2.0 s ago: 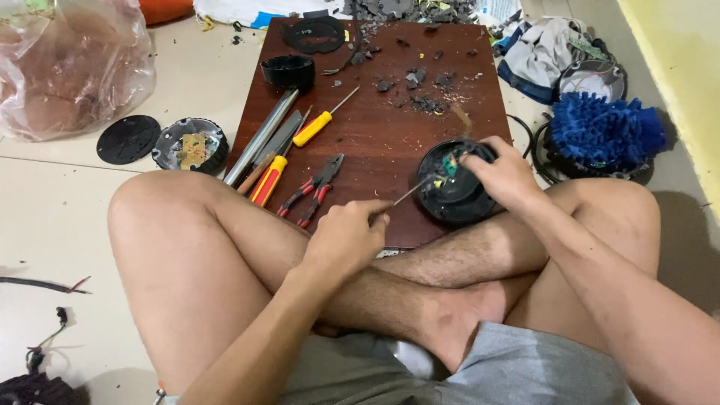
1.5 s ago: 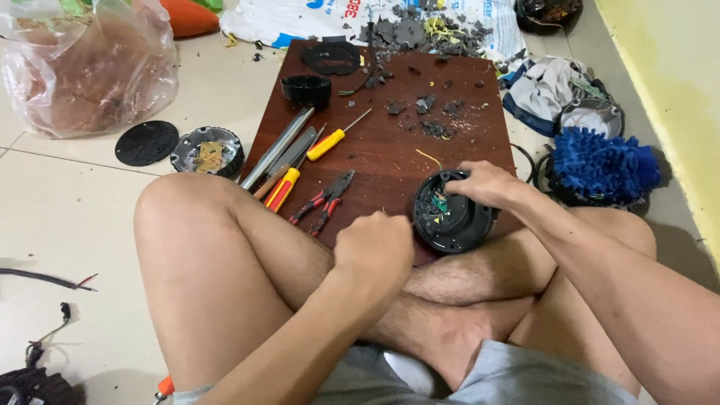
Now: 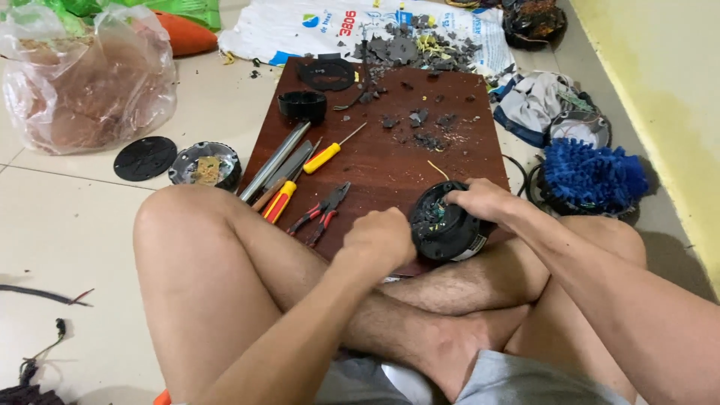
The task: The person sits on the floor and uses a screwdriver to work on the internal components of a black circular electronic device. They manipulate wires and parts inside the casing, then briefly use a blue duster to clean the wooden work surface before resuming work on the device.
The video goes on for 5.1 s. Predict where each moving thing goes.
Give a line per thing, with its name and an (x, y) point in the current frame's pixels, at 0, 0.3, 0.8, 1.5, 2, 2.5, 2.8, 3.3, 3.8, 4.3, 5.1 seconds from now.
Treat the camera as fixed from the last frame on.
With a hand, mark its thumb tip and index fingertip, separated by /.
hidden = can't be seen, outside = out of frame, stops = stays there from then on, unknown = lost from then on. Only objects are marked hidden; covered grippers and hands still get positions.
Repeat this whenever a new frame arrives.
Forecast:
blue-handled screwdriver: hidden (415, 252) (400, 232) (396, 237) (412, 232) (417, 229) (413, 227) (420, 222) (410, 237) (400, 251) (389, 237)
left hand: (401, 236)/(399, 230) (411, 259)/(415, 254) (395, 240)/(398, 234) (377, 256)/(384, 258) (400, 255)/(411, 240) (413, 252)/(418, 240) (410, 238)/(414, 229) (416, 240)/(417, 230) (391, 230)/(391, 235) (396, 266)/(397, 263) (386, 244)/(390, 240)
right hand: (444, 197)/(463, 187) (443, 197)/(467, 188) (437, 199)/(459, 188) (446, 197)/(458, 184) (462, 189)/(471, 185) (458, 193)/(467, 188) (455, 194)/(464, 188) (461, 193)/(470, 185) (422, 203)/(431, 194) (427, 200)/(424, 191) (425, 206)/(427, 188)

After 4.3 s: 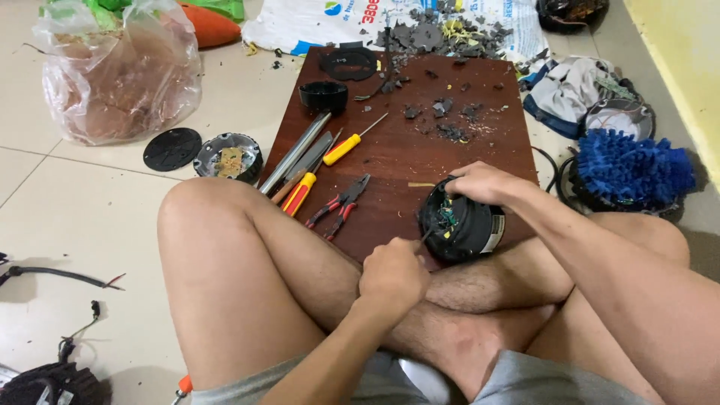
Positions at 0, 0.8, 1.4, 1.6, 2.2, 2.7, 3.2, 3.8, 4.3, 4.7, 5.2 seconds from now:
blue-handled screwdriver: (420, 245) (409, 231) (402, 224) (402, 232) (422, 250) (420, 245) (413, 235) (426, 241) hidden hidden hidden
left hand: (416, 260)/(417, 257) (406, 238)/(410, 234) (389, 229)/(396, 228) (404, 242)/(406, 237) (427, 266)/(432, 256) (420, 252)/(420, 248) (408, 244)/(412, 238) (428, 263)/(424, 246) (417, 236)/(416, 238) (402, 195)/(396, 203) (417, 250)/(419, 261)
right hand: (449, 193)/(447, 184) (447, 200)/(450, 180) (441, 197)/(435, 194) (439, 196)/(438, 197) (446, 198)/(445, 196) (443, 194)/(443, 187) (446, 191)/(448, 185) (457, 184)/(458, 179) (460, 186)/(457, 185) (434, 197)/(435, 198) (430, 192)/(432, 193)

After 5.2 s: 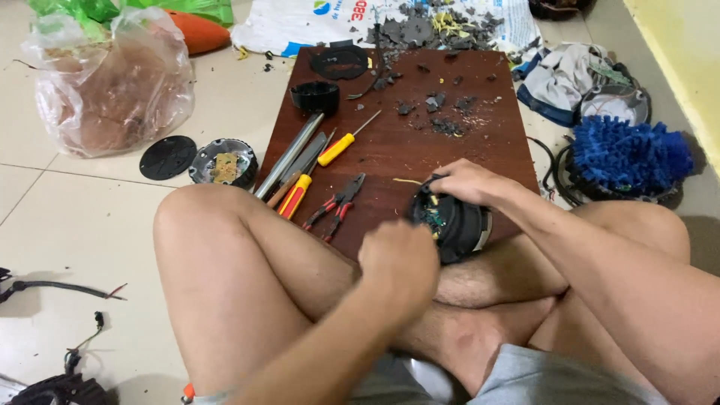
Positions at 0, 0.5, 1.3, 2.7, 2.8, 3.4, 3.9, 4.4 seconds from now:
blue-handled screwdriver: hidden hidden (403, 244) (418, 245) (416, 242) (411, 240) (407, 239) (396, 236)
left hand: (415, 248)/(417, 259) (368, 232)/(359, 229) (389, 268)/(390, 262) (409, 281)/(419, 265) (410, 274)/(416, 255) (412, 240)/(411, 238) (405, 242)/(414, 249) (391, 243)/(396, 237)
right hand: (427, 189)/(429, 189) (421, 194)/(420, 193) (431, 192)/(427, 188) (444, 187)/(444, 178) (445, 188)/(443, 189) (437, 194)/(438, 190) (441, 194)/(441, 193) (437, 198)/(436, 198)

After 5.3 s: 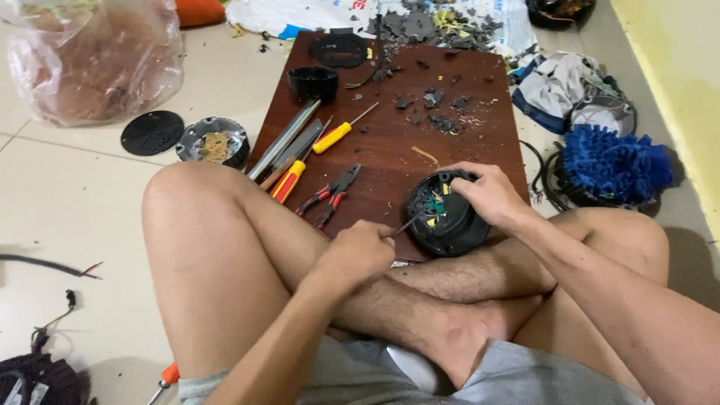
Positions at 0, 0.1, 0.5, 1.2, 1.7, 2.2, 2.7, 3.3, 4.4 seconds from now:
blue-handled screwdriver: (396, 233) (392, 234) (397, 227) (416, 236) (390, 224) (417, 242) (377, 223) (367, 224) (383, 241)
left hand: (385, 240)/(393, 236) (380, 240)/(391, 238) (384, 236)/(382, 238) (412, 268)/(409, 244) (379, 233)/(383, 216) (417, 259)/(418, 244) (369, 228)/(383, 225) (359, 225)/(369, 222) (378, 246)/(387, 237)
right hand: (446, 190)/(435, 174) (447, 190)/(433, 173) (443, 189)/(429, 172) (453, 181)/(435, 176) (443, 189)/(427, 174) (449, 190)/(440, 172) (443, 190)/(425, 172) stops

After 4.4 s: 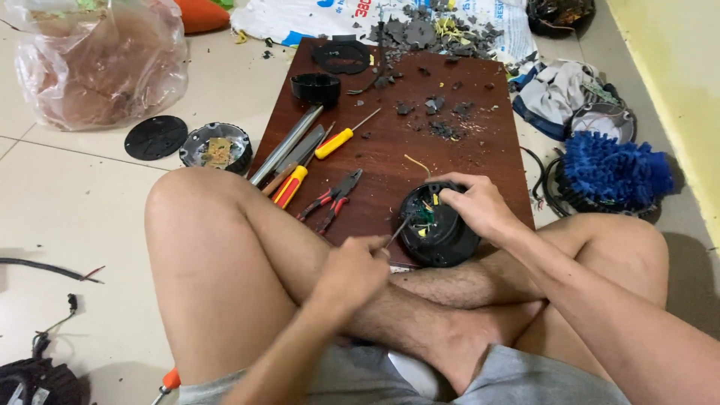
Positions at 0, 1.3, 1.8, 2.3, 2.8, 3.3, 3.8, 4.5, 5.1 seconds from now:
black round device with green circuit board: (440, 224) (444, 219) (447, 216) (451, 215) (457, 214) stops
blue-handled screwdriver: (385, 246) (426, 263) (429, 254) (431, 245) (439, 244) (434, 244) (405, 241) (412, 247) (443, 238)
left hand: (379, 252)/(388, 243) (424, 285)/(429, 257) (422, 242)/(426, 243) (420, 284)/(425, 246) (442, 288)/(436, 249) (435, 248)/(439, 233) (404, 242)/(413, 230) (417, 242)/(423, 240) (444, 250)/(446, 237)
right hand: (436, 197)/(425, 182) (454, 191)/(437, 178) (464, 193)/(449, 176) (472, 193)/(467, 174) (478, 193)/(475, 174) (474, 192)/(477, 174) (456, 193)/(450, 170) (460, 189)/(451, 170) (474, 193)/(472, 171)

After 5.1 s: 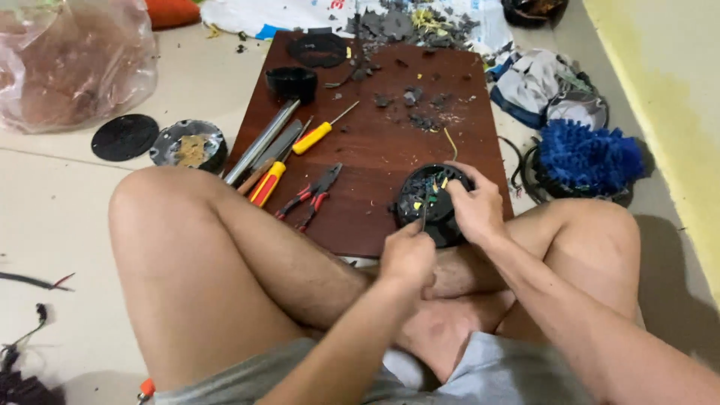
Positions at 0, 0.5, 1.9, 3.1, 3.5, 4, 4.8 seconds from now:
blue-handled screwdriver: (422, 231) (389, 243) (373, 236) (385, 240) (399, 235) (410, 225) (435, 232)
left hand: (423, 243)/(425, 229) (388, 239)/(394, 232) (379, 231)/(386, 222) (404, 249)/(397, 232) (392, 248)/(398, 237) (402, 247)/(406, 234) (436, 253)/(442, 240)
right hand: (451, 184)/(448, 162) (441, 186)/(434, 161) (439, 184)/(430, 161) (452, 184)/(452, 160) (452, 182)/(445, 158) (453, 179)/(449, 155) (470, 175)/(457, 159)

